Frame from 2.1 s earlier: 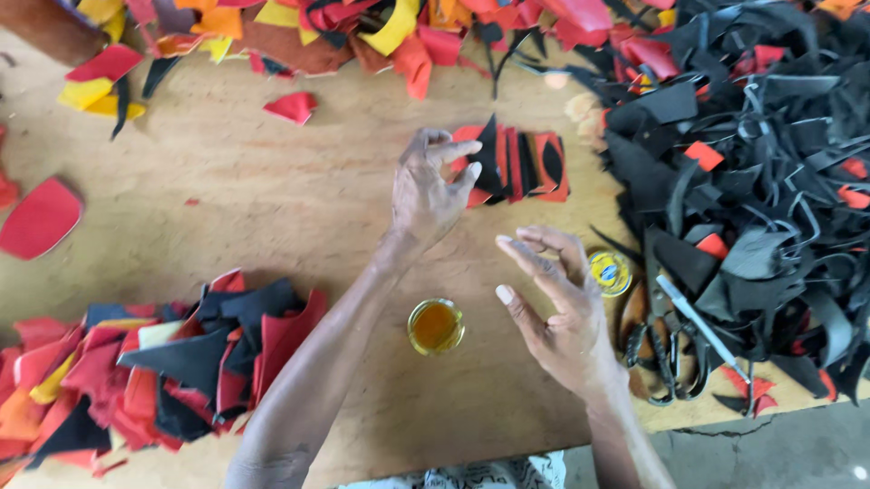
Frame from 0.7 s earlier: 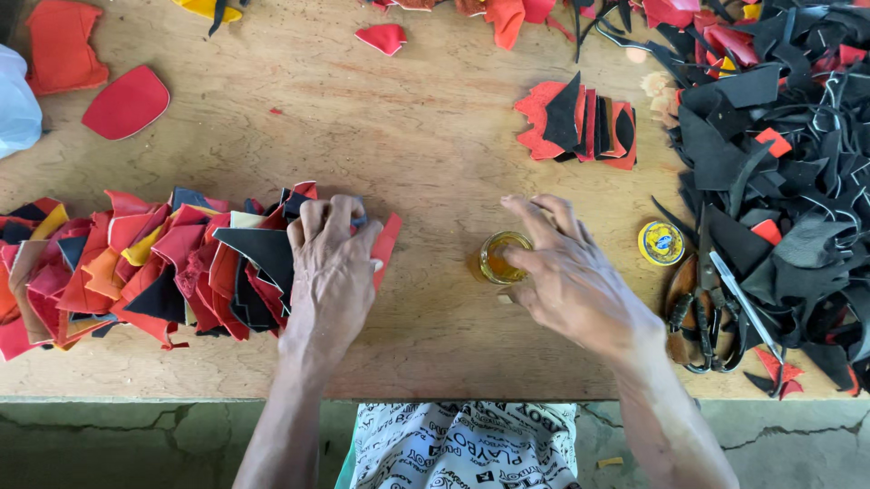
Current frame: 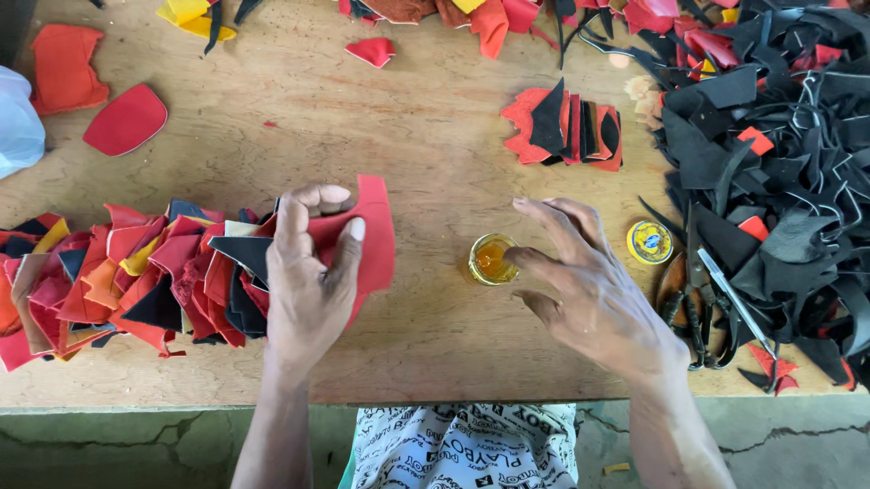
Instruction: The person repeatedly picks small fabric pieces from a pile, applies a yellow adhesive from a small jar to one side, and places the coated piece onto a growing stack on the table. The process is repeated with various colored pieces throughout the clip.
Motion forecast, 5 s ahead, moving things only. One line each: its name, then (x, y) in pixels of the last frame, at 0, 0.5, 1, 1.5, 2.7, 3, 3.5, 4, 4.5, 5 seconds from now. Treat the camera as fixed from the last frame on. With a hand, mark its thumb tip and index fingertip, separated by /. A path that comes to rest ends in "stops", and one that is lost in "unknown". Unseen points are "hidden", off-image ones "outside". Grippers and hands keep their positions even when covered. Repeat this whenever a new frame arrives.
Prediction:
red leather piece with a narrow tab: (364, 244) (410, 242) (446, 255) (444, 236) (444, 215) (458, 228) (463, 254) (465, 262) (460, 269) (462, 261)
left hand: (357, 219)/(338, 197) (418, 248)/(404, 202) (448, 263)/(450, 213) (446, 246)/(447, 190) (448, 218)/(445, 170) (459, 239)/(461, 189) (460, 265)/(471, 214) (462, 276)/(471, 225) (459, 283)/(468, 231) (460, 275)/(466, 223)
right hand: (525, 310)/(511, 265) (539, 285)/(573, 237) (481, 321)/(488, 211) (476, 315)/(470, 229) (510, 271)/(466, 249) (519, 275)/(480, 247) (525, 226)/(503, 190) (547, 228)/(514, 192) (532, 229)/(525, 179) (531, 247)/(506, 202)

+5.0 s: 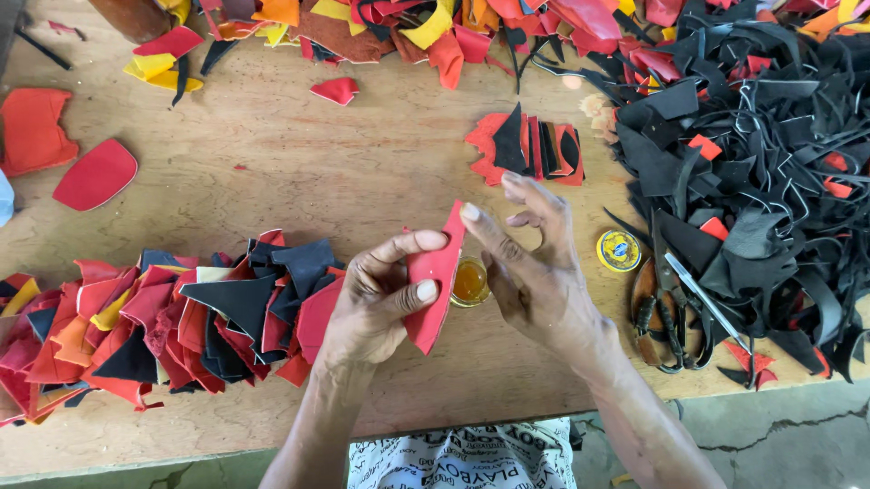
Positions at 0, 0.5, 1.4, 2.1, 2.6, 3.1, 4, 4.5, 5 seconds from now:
red leather piece with a narrow tab: (434, 278) (410, 238) (443, 246) (480, 143) (489, 136) stops
small red leather piece: (315, 321) (315, 321) (315, 321) (315, 321) (315, 321) (315, 321) (315, 321) (366, 275) (376, 284)
left hand: (433, 292)/(436, 242) (412, 248)/(408, 200) (453, 280)/(450, 255) (481, 179)/(486, 165) (486, 160)/(486, 131) (487, 161)/(485, 131) (335, 299)/(337, 273) (346, 293)/(367, 267) (369, 281)/(379, 258)
right hand: (500, 260)/(469, 219) (471, 328)/(421, 308) (506, 276)/(506, 199) (514, 257)/(528, 194) (522, 256)/(537, 195) (525, 252)/(536, 194) (419, 330)/(393, 275) (495, 331)/(469, 272) (488, 320)/(465, 275)

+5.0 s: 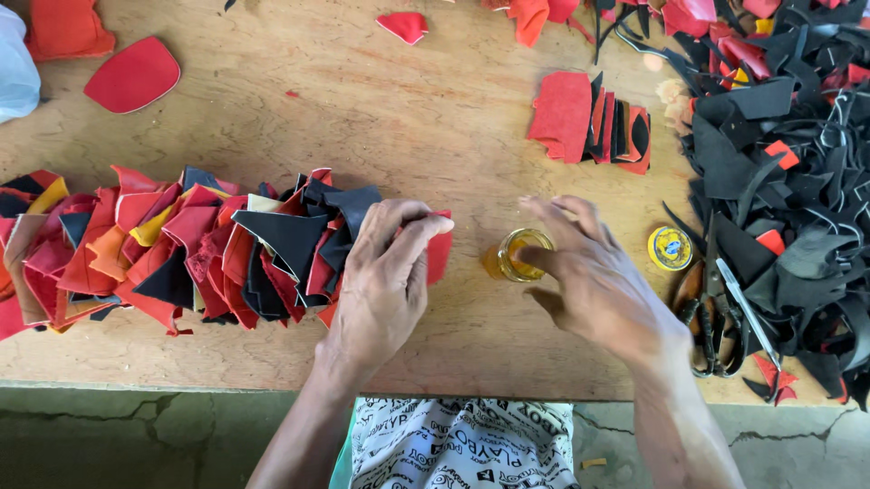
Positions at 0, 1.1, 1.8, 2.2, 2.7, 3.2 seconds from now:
small red leather piece: (435, 247) (452, 247) (455, 245) (450, 209) (448, 195) (458, 219)
left hand: (423, 243)/(443, 220) (447, 247)/(450, 198) (450, 249)/(456, 188) (448, 226)/(451, 158) (449, 214)/(441, 149) (450, 227)/(455, 170)
right hand: (531, 302)/(516, 252) (496, 319)/(518, 202) (479, 327)/(487, 206) (478, 317)/(473, 226) (487, 284)/(477, 225) (527, 253)/(492, 208)

